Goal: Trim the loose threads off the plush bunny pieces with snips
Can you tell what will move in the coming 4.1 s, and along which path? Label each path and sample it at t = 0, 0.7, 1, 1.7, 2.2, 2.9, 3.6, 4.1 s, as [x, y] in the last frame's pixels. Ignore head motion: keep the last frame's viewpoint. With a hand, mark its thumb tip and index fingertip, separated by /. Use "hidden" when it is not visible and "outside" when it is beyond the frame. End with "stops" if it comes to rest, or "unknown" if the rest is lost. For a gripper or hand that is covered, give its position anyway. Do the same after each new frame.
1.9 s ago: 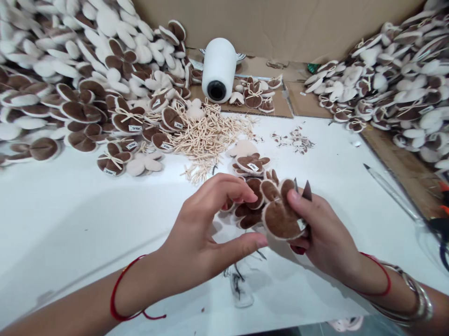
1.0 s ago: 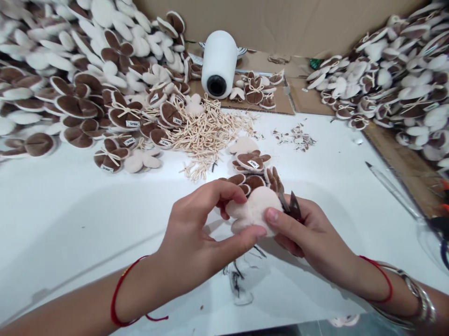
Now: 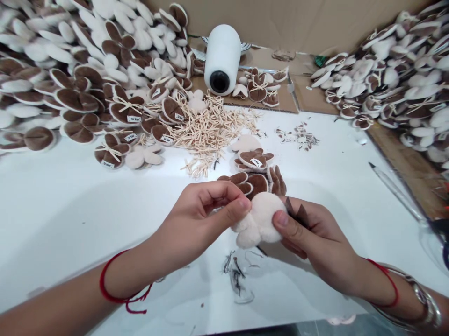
brown and cream plush bunny piece: [261, 218] [261, 217] [260, 228] [272, 221] [264, 221] [264, 219] [265, 230] [272, 244]
red-handled thread snips: [297, 217] [300, 223] [298, 248] [306, 249] [296, 255] [291, 250] [305, 216] [311, 214]
left hand: [254, 203]/[248, 220] [259, 203]/[246, 219] [260, 200]/[243, 216] [266, 236]/[266, 210] [243, 213]/[253, 220] [253, 195]/[247, 210] [264, 227]/[258, 226] [273, 227]/[265, 229]
right hand: [270, 212]/[281, 241] [273, 218]/[255, 221] [277, 221]/[252, 218] [292, 220]/[262, 203] [284, 223]/[260, 204] [286, 219]/[260, 201] [259, 225]/[259, 234] [273, 229]/[263, 234]

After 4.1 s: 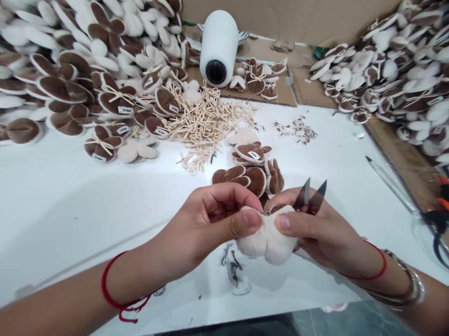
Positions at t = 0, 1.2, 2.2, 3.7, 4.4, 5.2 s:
brown and cream plush bunny piece: [269, 235] [237, 211] [237, 222] [256, 193] [249, 199] [251, 193]
red-handled thread snips: [308, 205] [294, 221] [280, 237] [295, 196] [283, 207] [285, 200]
left hand: [269, 218]/[262, 221] [237, 212]/[242, 212] [243, 216]/[246, 217] [232, 190]/[233, 204] [249, 194]/[233, 199] [244, 191]/[238, 202]
right hand: [270, 221]/[259, 226] [292, 202]/[294, 246] [259, 212]/[279, 253] [265, 187]/[273, 195] [254, 205]/[261, 211] [258, 197]/[267, 204]

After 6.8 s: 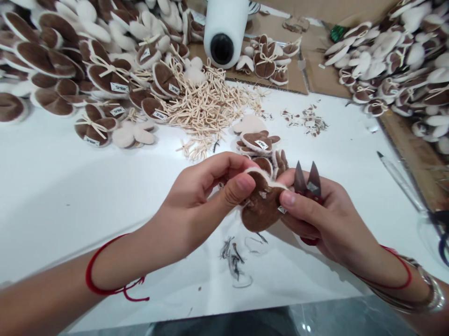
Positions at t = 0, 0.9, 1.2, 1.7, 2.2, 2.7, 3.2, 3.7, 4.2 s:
brown and cream plush bunny piece: [262, 201] [269, 179] [274, 184] [267, 188] [263, 193] [262, 197] [262, 196] stops
red-handled thread snips: [308, 194] [322, 185] [321, 184] [321, 189] [322, 188] [295, 229] [297, 228] [293, 226] [291, 221]
left hand: [263, 182]/[262, 184] [247, 165]/[241, 185] [266, 202]/[265, 168] [251, 184]/[247, 195] [250, 186]/[249, 197] [251, 190]/[251, 202] [252, 193]/[253, 208] [251, 192]/[254, 207] [249, 189]/[250, 204]
right hand: [279, 193]/[282, 203] [286, 173]/[297, 189] [288, 174]/[305, 191] [280, 180]/[291, 192] [311, 187]/[301, 194] [265, 201]/[280, 246] [266, 200]/[282, 241] [263, 200]/[283, 238] [263, 198]/[289, 239]

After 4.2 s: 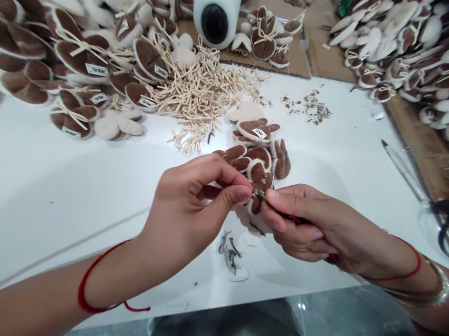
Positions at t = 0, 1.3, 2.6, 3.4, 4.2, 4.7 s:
brown and cream plush bunny piece: [259, 187] [261, 189] [262, 189] [262, 195] [250, 165] [250, 165]
red-handled thread snips: [289, 217] [289, 223] [289, 222] [310, 175] [329, 151] [342, 136]
clump of dark thread scraps: [230, 253] [230, 253] [230, 253] [230, 253] [230, 253] [238, 281]
left hand: [244, 183]/[245, 199] [246, 187]/[247, 202] [249, 185]/[246, 201] [247, 181]/[243, 196] [252, 184]/[217, 222] outside/[292, 232]
right hand: [259, 192]/[286, 236] [260, 195]/[281, 245] [255, 199]/[283, 239] [269, 178]/[277, 177] [295, 136]/[286, 132] [316, 123]/[312, 117]

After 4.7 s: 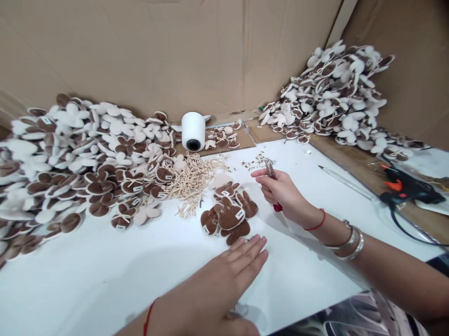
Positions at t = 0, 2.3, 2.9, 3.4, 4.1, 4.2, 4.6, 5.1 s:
red-handled thread snips: [273, 181] [311, 132] [259, 173] [259, 176] [249, 199] [252, 196] [246, 204] [243, 212]
plush bunny piece with cream bow: hidden [295, 129] [249, 178] [248, 177] [224, 214] [220, 211] [221, 214] [219, 218]
left hand: outside/[271, 257] [223, 270]/[253, 262] [217, 253]/[241, 251] [214, 249]/[235, 246] [221, 218]/[222, 224] [219, 215]/[218, 219] [222, 219]/[221, 228] [222, 219]/[217, 230]
right hand: [255, 179]/[254, 176] [287, 122]/[286, 121] [246, 175]/[247, 171] [250, 184]/[245, 172] [230, 226]/[212, 191] [226, 218]/[219, 193] [222, 217]/[235, 220] [217, 226]/[236, 228]

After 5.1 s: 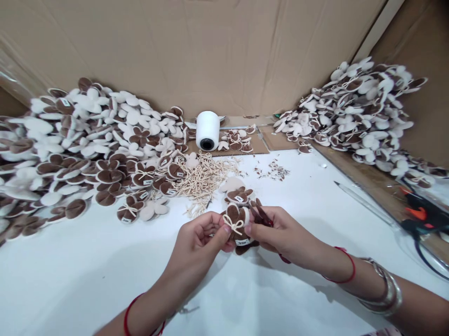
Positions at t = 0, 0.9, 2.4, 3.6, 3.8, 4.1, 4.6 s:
red-handled thread snips: [265, 221] [271, 216] [258, 226] [261, 227] [264, 227] [263, 234] [265, 222]
plush bunny piece with cream bow: [237, 225] [235, 214] [235, 235] [243, 249] [247, 249] [254, 264] [237, 232]
left hand: [241, 226]/[232, 237] [230, 220]/[228, 229] [239, 229]/[239, 236] [244, 245]/[234, 256] [239, 245]/[234, 258] [239, 264]/[248, 262] [230, 220]/[234, 233]
right hand: [237, 234]/[255, 237] [245, 211]/[265, 226] [233, 238]/[244, 239] [238, 243]/[245, 242] [241, 247]/[249, 244] [245, 252]/[249, 251] [238, 222]/[248, 232]

